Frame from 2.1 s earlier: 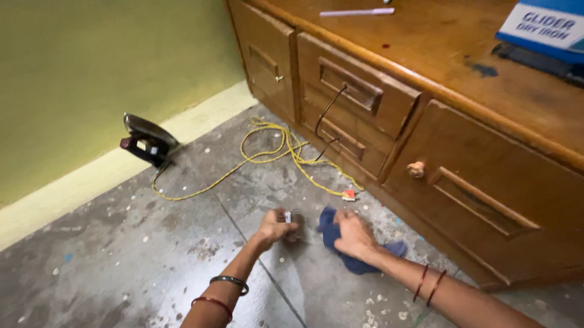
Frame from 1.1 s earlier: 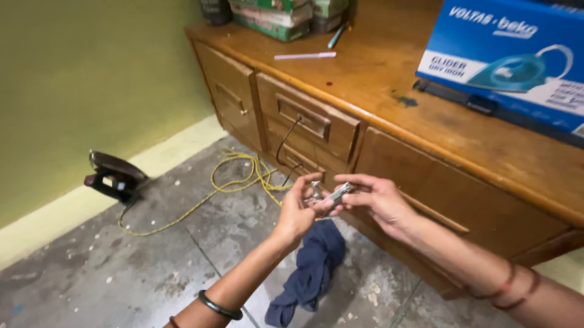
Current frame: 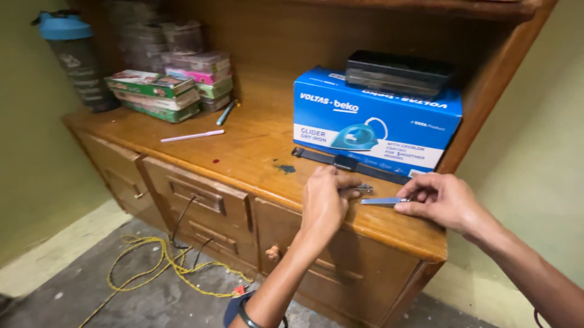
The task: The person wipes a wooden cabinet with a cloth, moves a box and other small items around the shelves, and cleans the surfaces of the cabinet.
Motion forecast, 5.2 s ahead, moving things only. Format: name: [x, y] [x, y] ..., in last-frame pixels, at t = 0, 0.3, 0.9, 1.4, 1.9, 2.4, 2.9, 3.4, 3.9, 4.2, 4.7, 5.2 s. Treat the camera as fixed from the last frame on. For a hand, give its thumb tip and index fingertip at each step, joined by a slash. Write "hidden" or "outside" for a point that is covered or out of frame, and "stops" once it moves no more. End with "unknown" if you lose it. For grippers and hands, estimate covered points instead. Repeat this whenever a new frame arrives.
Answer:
silver nail clipper: [384, 200] [389, 198] [401, 192] [390, 190] [395, 191] [393, 184] [394, 182] [396, 185] [387, 184] stops
silver nail clipper with blue inlay: [359, 189] [352, 190] [387, 203] [391, 202] [392, 198] [390, 189] [390, 188] [394, 191] [386, 189] stops
pale pink pen: [193, 136] [193, 136] [193, 136] [193, 136] [193, 136] [193, 136] [193, 136] [193, 136] [193, 136] [193, 136] [193, 136] [210, 145]
light blue pen: [225, 113] [225, 113] [225, 113] [225, 113] [225, 113] [225, 113] [225, 113] [225, 113] [225, 113] [225, 113] [225, 113] [237, 126]
left hand: [356, 190]/[357, 179] [353, 195]/[354, 185] [387, 208]/[389, 193] [372, 195]/[376, 175] [380, 195]/[380, 186] [380, 188]/[377, 180] [375, 187]/[375, 180] [374, 191]/[385, 183] [302, 196]/[299, 177] [227, 157]/[199, 129] [212, 154]/[198, 131] [206, 148]/[201, 150]
right hand: [397, 207]/[402, 199] [404, 205]/[408, 199] [407, 200]/[410, 191] [417, 206]/[411, 189] [415, 201]/[408, 190] [411, 197]/[413, 184] [409, 197]/[411, 183] [409, 189]/[410, 177] [299, 195]/[296, 184] [233, 157]/[240, 136] [230, 145]/[216, 128] [241, 138]/[242, 134]

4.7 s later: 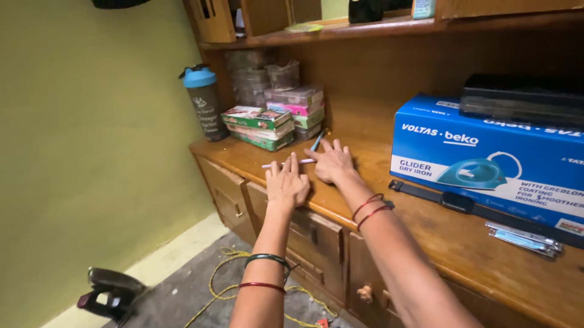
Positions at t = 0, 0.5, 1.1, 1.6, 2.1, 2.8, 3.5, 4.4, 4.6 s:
dark blue cloth: outside outside outside outside outside outside [295, 326] [283, 292] [289, 286]
pale pink pen: [288, 163] [304, 166] [315, 142] [352, 163] [398, 149] [339, 225] [274, 302] [283, 244] [273, 245]
light blue pen: [317, 142] [329, 148] [317, 135] [358, 145] [402, 155] [343, 232] [273, 309] [290, 245] [281, 245]
left hand: [304, 176]/[293, 153] [300, 170]/[294, 171] [321, 148]/[322, 145] [343, 148]/[343, 144] [391, 152]/[386, 151] [318, 246]/[324, 244] [261, 322]/[271, 324] [266, 285]/[253, 292] [281, 248]/[276, 238]
right hand: [321, 167]/[308, 150] [332, 161]/[333, 157] [338, 162]/[341, 163] [386, 168]/[381, 165] [408, 154]/[403, 143] [352, 223]/[362, 196] outside/[291, 316] [287, 272]/[280, 256] [288, 272]/[284, 260]

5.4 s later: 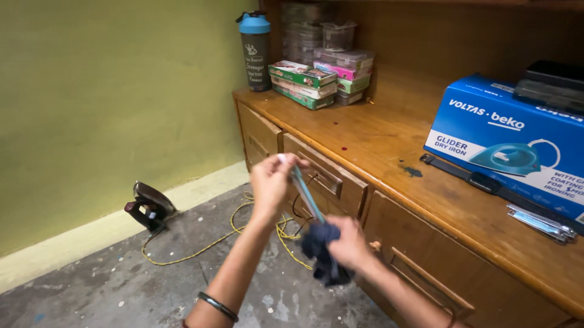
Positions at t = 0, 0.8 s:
dark blue cloth: [324, 252] [341, 283]
pale pink pen: [299, 187] [345, 167]
light blue pen: [308, 194] [348, 162]
left hand: [291, 154]/[299, 157] [334, 138]/[340, 138]
right hand: [320, 235]/[319, 229] [374, 193]/[371, 187]

